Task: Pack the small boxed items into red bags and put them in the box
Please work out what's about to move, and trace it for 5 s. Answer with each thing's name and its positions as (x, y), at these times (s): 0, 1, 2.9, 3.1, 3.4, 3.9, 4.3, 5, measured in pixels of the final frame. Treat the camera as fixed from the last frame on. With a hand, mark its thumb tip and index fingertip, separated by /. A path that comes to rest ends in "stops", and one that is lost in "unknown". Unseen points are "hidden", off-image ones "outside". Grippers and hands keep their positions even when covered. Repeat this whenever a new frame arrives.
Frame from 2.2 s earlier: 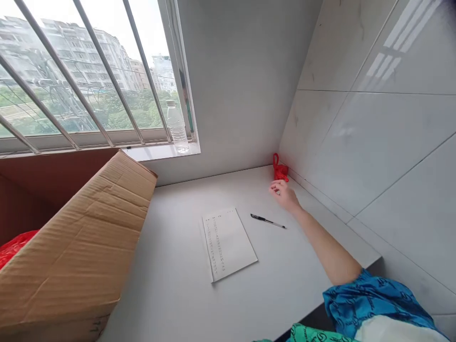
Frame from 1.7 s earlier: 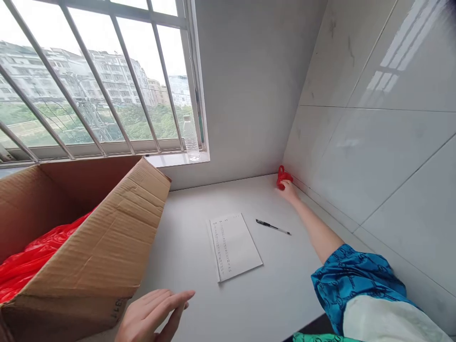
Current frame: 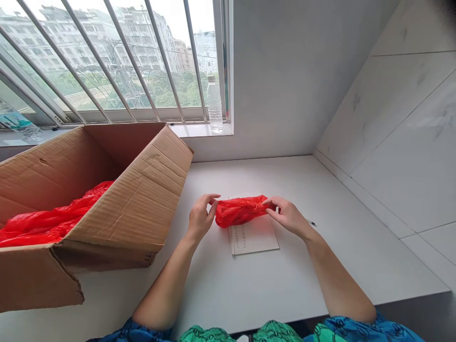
red plastic bag of snacks: (241, 210) (251, 218) (250, 216) (249, 216) (250, 213) (247, 213) (249, 211) (251, 209)
dark brown snack packet: hidden hidden hidden hidden hidden (234, 211) (239, 220) (241, 220)
left hand: (216, 203)/(220, 197) (246, 225)/(248, 210) (232, 229)/(228, 210) (228, 222)/(228, 209) (225, 218)/(231, 210) (228, 216)/(225, 204) (231, 218)/(233, 218) (223, 212)/(227, 214)
right hand: (267, 209)/(263, 207) (264, 213)/(261, 209) (259, 213)/(252, 211) (258, 214)/(251, 208) (252, 211)/(250, 215) (243, 211)/(240, 211) (246, 215)/(249, 217) (248, 210)/(251, 217)

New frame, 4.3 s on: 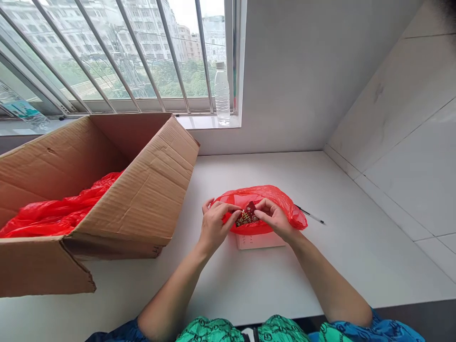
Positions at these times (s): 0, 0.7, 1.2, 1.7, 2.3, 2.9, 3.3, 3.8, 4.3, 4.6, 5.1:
dark brown snack packet: (247, 215) (249, 215) (248, 217) (249, 216) (257, 205) (248, 211) hidden hidden hidden hidden hidden
dark red COCO snack packet: hidden hidden hidden hidden hidden (242, 224) (242, 219) (244, 215) (248, 212) stops
left hand: (239, 212)/(240, 213) (230, 206)/(234, 208) (238, 213)/(236, 221) (237, 212)/(232, 223) (238, 215)/(238, 222) (237, 227)/(241, 220) (231, 223)/(235, 221) (234, 214)/(240, 207) (238, 212)/(235, 220) (233, 210)/(233, 221) (238, 213)/(235, 224)
right hand: (254, 210)/(257, 212) (256, 205)/(259, 212) (253, 211)/(254, 212) (253, 210)/(251, 212) (260, 205)/(258, 201) (259, 208)/(260, 206) (257, 216)/(253, 212) (251, 218)/(245, 207) (256, 211)/(253, 216) (247, 223)/(242, 223) (249, 215)/(247, 218)

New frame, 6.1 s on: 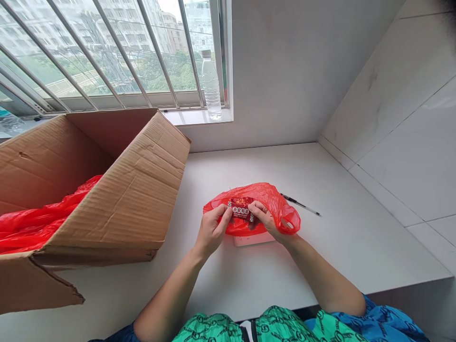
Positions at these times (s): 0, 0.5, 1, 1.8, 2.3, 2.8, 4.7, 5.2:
left hand: (232, 210)/(231, 223) (229, 209)/(230, 224) (242, 222)/(241, 226) (241, 223)/(245, 216) (242, 219)/(242, 208) (238, 214)/(241, 206) (241, 219)/(244, 218) (242, 218)/(238, 202)
right hand: (250, 205)/(247, 217) (252, 203)/(246, 216) (259, 202)/(255, 205) unknown

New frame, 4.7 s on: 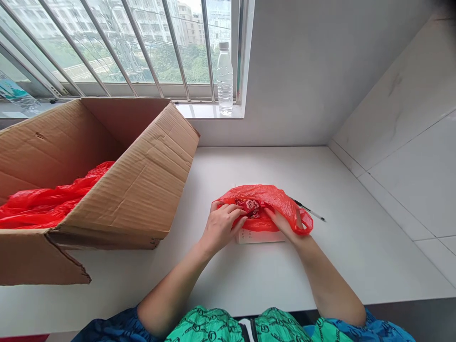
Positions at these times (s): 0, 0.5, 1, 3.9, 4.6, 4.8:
left hand: (245, 216)/(248, 216) (246, 216)/(243, 199) (249, 222)/(249, 200) (243, 220)/(245, 206) stops

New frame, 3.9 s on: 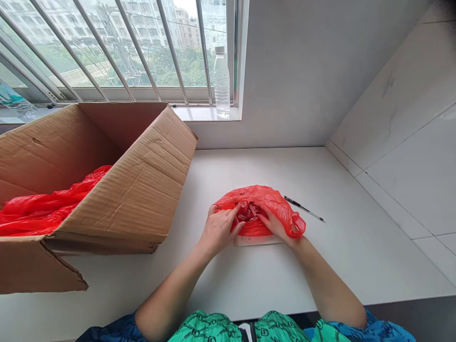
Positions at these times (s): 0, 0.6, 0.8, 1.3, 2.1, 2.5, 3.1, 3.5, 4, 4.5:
red plastic bag of snacks: (258, 209) (260, 209) (260, 209) (263, 211) (266, 215) (265, 216) (269, 216) (258, 216) (251, 215) (255, 221)
left hand: (242, 221)/(244, 208) (244, 218)/(245, 204) (245, 218)/(245, 207) (229, 215)/(233, 205) (218, 199)/(216, 202) (226, 162)/(228, 160) (260, 186)/(252, 159) (249, 178)/(262, 177) (228, 170)/(231, 170) (255, 217)/(251, 195)
right hand: (256, 214)/(253, 206) (253, 215)/(252, 209) (251, 217)/(250, 211) (275, 237)/(269, 229) (324, 184)/(322, 189) (309, 151)/(299, 151) (279, 163)/(260, 163) (266, 189)/(257, 187) (287, 232)/(286, 239) (256, 229)/(260, 194)

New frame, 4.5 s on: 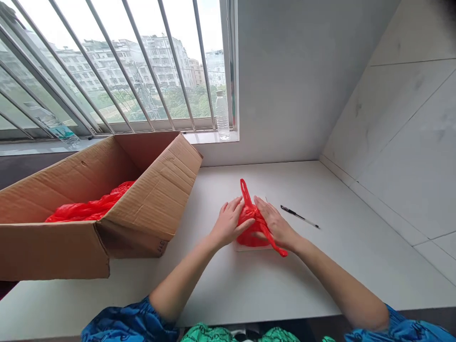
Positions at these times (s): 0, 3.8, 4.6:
left hand: (251, 222)/(248, 204) outside unknown

